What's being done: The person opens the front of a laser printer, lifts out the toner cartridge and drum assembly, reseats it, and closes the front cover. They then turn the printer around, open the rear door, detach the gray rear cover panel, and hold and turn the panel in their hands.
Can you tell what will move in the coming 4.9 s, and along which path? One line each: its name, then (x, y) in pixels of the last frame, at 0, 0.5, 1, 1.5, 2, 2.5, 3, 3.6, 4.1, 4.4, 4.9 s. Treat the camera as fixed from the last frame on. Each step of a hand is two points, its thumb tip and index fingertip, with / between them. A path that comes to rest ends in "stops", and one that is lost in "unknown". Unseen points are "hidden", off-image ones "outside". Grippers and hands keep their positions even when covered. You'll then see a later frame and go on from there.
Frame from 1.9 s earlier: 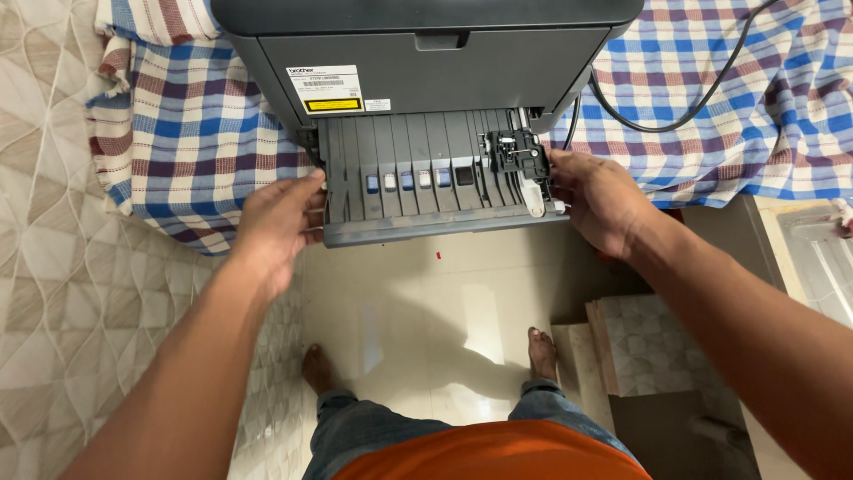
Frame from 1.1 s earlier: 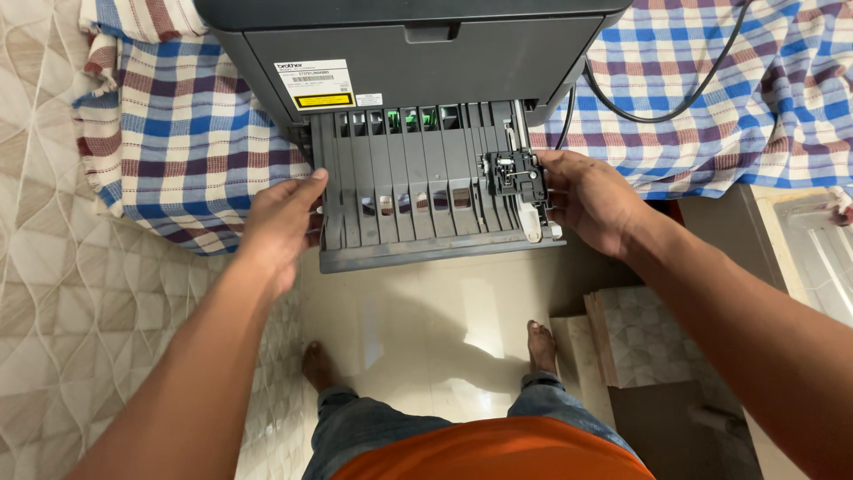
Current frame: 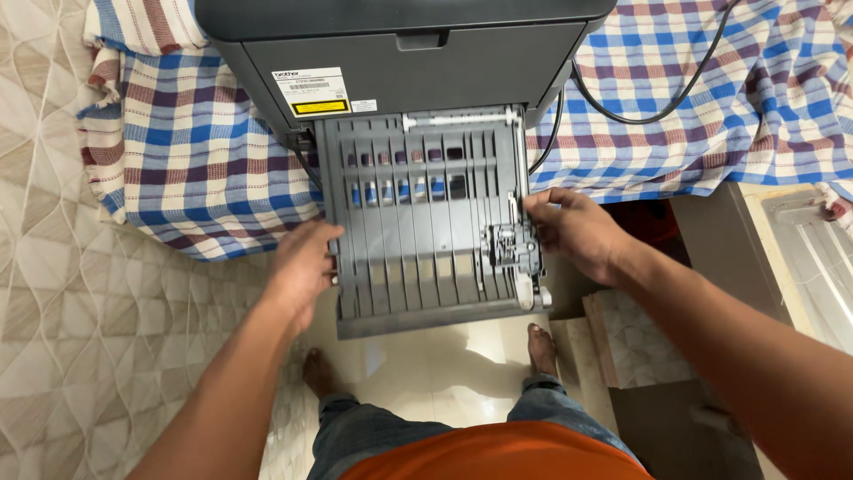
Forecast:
gray ribbed plastic printer tray: (429, 219) (432, 230) (421, 129) outside outside outside outside outside stops
left hand: (341, 230)/(341, 229) (351, 253)/(354, 250) (291, 167)/(298, 153) outside outside outside outside outside outside outside outside
right hand: (526, 199)/(524, 204) (526, 221)/(522, 216) (567, 131)/(561, 119) outside outside outside outside outside outside outside outside

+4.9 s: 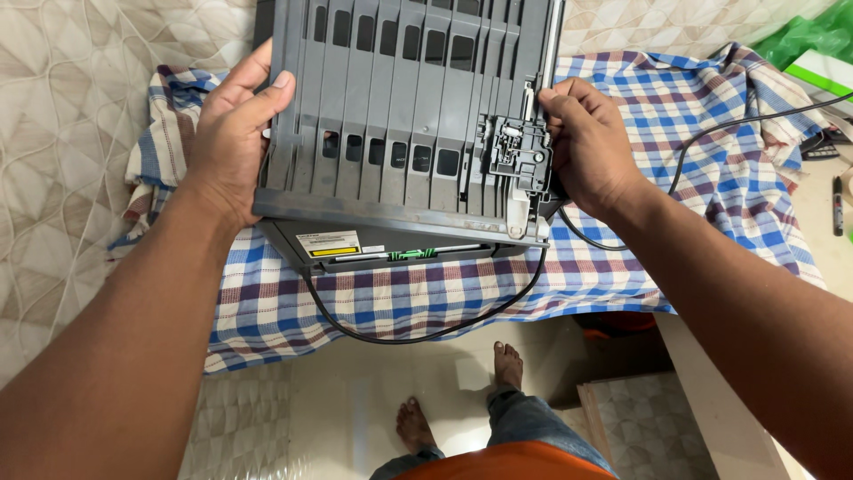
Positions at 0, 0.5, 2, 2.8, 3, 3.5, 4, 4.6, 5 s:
gray ribbed plastic printer tray: (408, 96) (409, 93) (409, 94) (409, 95) (408, 96) (409, 96) (399, 77) outside outside
left hand: (290, 80)/(302, 32) (286, 78)/(302, 30) (287, 79)/(303, 33) (288, 78)/(301, 32) (288, 79)/(302, 33) (288, 78)/(303, 33) (273, 75)/(292, 46) (262, 33)/outside outside
right hand: (547, 97)/(557, 109) (545, 103)/(555, 110) (546, 99)/(556, 109) (545, 102)/(556, 109) (546, 99)/(555, 110) (546, 98)/(555, 109) (578, 82)/(541, 65) (558, 79)/outside (592, 2)/outside

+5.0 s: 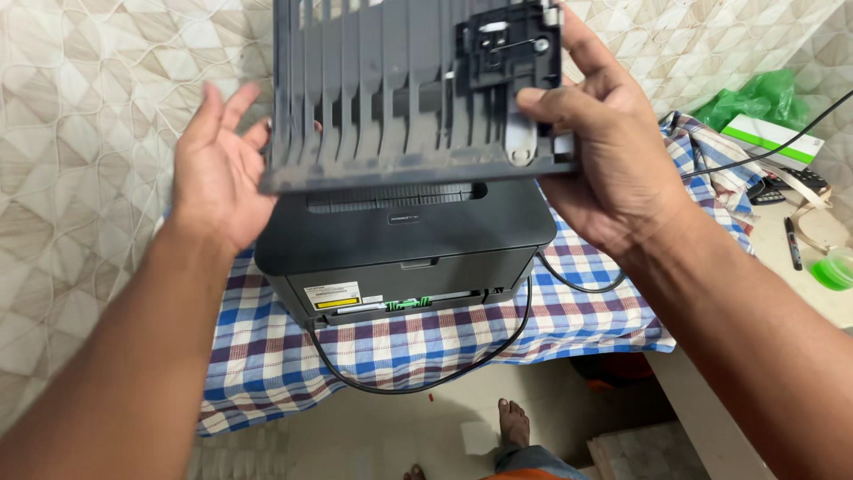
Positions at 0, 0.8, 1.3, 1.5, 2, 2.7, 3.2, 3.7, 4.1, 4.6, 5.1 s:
gray ribbed plastic printer tray: (413, 47) (430, 34) (395, 1) outside (416, 3) (376, 29) (382, 30) (389, 30) (394, 35) (405, 64) (411, 68)
left hand: (204, 79)/(262, 81) (301, 117)/(327, 121) (323, 112)/(366, 102) (314, 96)/(369, 88) (202, 44)/(283, 28) (165, 70)/(221, 17) (179, 78)/(225, 23) (185, 87)/(223, 33) (208, 101)/(231, 47) (276, 162)/(280, 119) (284, 178)/(291, 138)
right hand: (528, 102)/(531, 7) (599, 7)/outside (544, 19)/outside (526, 31)/outside (614, 16)/(582, 14) (593, 57)/(568, 53) (595, 49)/(566, 45) (600, 60)/(577, 47) (598, 85)/(572, 53) (604, 104)/(597, 40) (597, 97)/(599, 39)

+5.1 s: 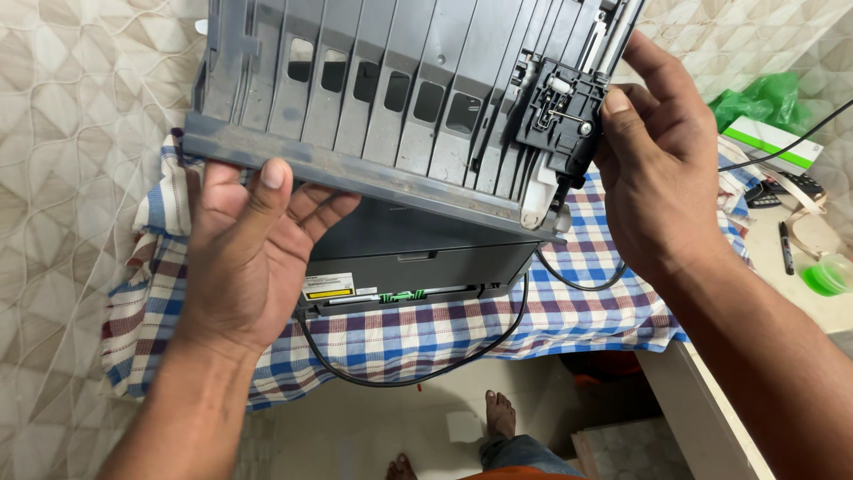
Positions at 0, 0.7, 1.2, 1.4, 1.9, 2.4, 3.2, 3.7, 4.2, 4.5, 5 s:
gray ribbed plastic printer tray: (416, 51) (424, 63) (432, 64) (426, 63) (429, 56) (432, 56) (431, 63) (435, 70) (433, 65) (437, 65) (426, 78)
left hand: (277, 163)/(285, 120) (290, 175)/(298, 133) (297, 178)/(304, 139) (293, 178)/(297, 136) (292, 173)/(299, 131) (293, 166)/(300, 121) (295, 175)/(302, 129) (304, 179)/(308, 138) (302, 175)/(306, 133) (300, 175)/(306, 129) (275, 182)/(291, 142)
right hand: (609, 92)/(614, 29) (619, 108)/(614, 56) (620, 100)/(602, 58) (613, 111)/(597, 60) (616, 100)/(593, 62) (621, 87)/(589, 62) (618, 94)/(591, 72) (614, 113)/(590, 78) (615, 118)/(589, 78) (624, 103)/(595, 68) (631, 119)/(594, 67)

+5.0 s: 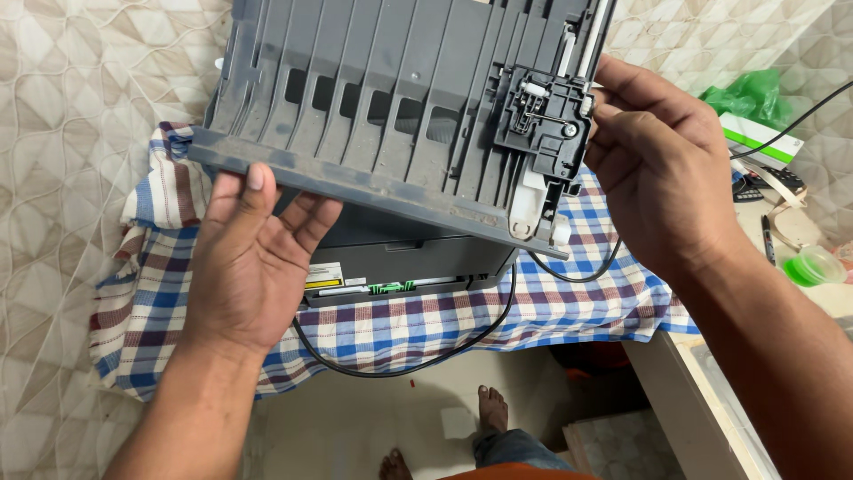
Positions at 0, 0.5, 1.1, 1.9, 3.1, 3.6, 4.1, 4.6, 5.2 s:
gray ribbed plastic printer tray: (407, 67) (405, 79) (402, 101) (409, 60) (371, 26) (364, 35) (361, 27) (373, 26) (368, 28)
left hand: (259, 169)/(276, 131) (256, 177)/(272, 138) (252, 204)/(278, 189) (267, 130)/(302, 115) (190, 93)/(175, 34) (230, 98)/(233, 42) (263, 76)/(265, 37) (273, 84)/(280, 53) (270, 77)/(273, 40)
right hand: (606, 107)/(572, 57) (584, 117)/(562, 91) (549, 131)/(524, 70) (576, 99)/(557, 8) (558, 107)/(570, 40) (530, 119)/(562, 42) (509, 114)/outside (527, 92)/outside (542, 92)/outside

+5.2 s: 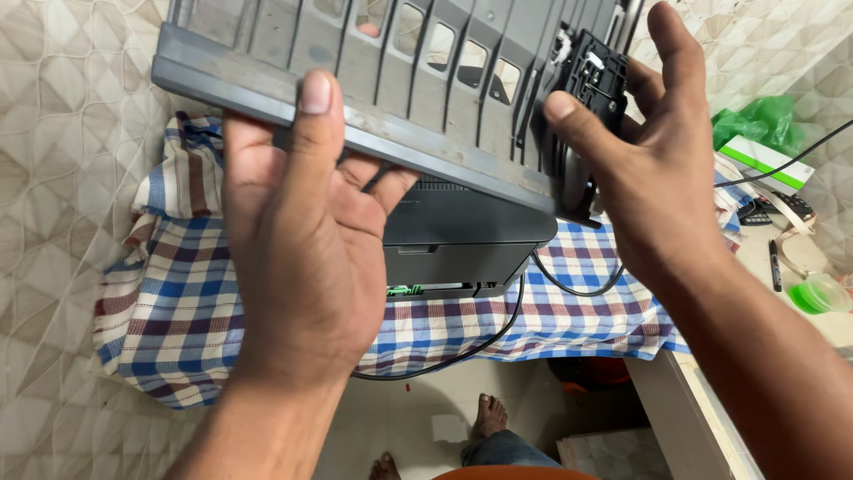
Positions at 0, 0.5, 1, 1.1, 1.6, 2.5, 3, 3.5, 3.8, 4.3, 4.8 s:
gray ribbed plastic printer tray: (407, 29) (424, 39) (402, 35) (390, 11) outside (466, 0) outside (393, 18) (404, 19) (417, 21) (409, 26)
left hand: (317, 71)/(316, 35) (252, 88)/(306, 63) (248, 6)/(260, 9) outside outside (479, 73)/outside (370, 66)/(323, 14) (247, 118)/(279, 107) (283, 130)/(304, 128) (283, 115)/(310, 109) (265, 111)/(292, 101)
right hand: (570, 104)/(660, 16) (645, 75)/(592, 60) (634, 72)/(619, 106) (620, 71)/(603, 103) (599, 59)/(536, 76) (533, 85)/(510, 115) (527, 95)/(508, 102) (565, 56)/outside (538, 25)/outside (564, 35)/outside (559, 51)/(559, 19)

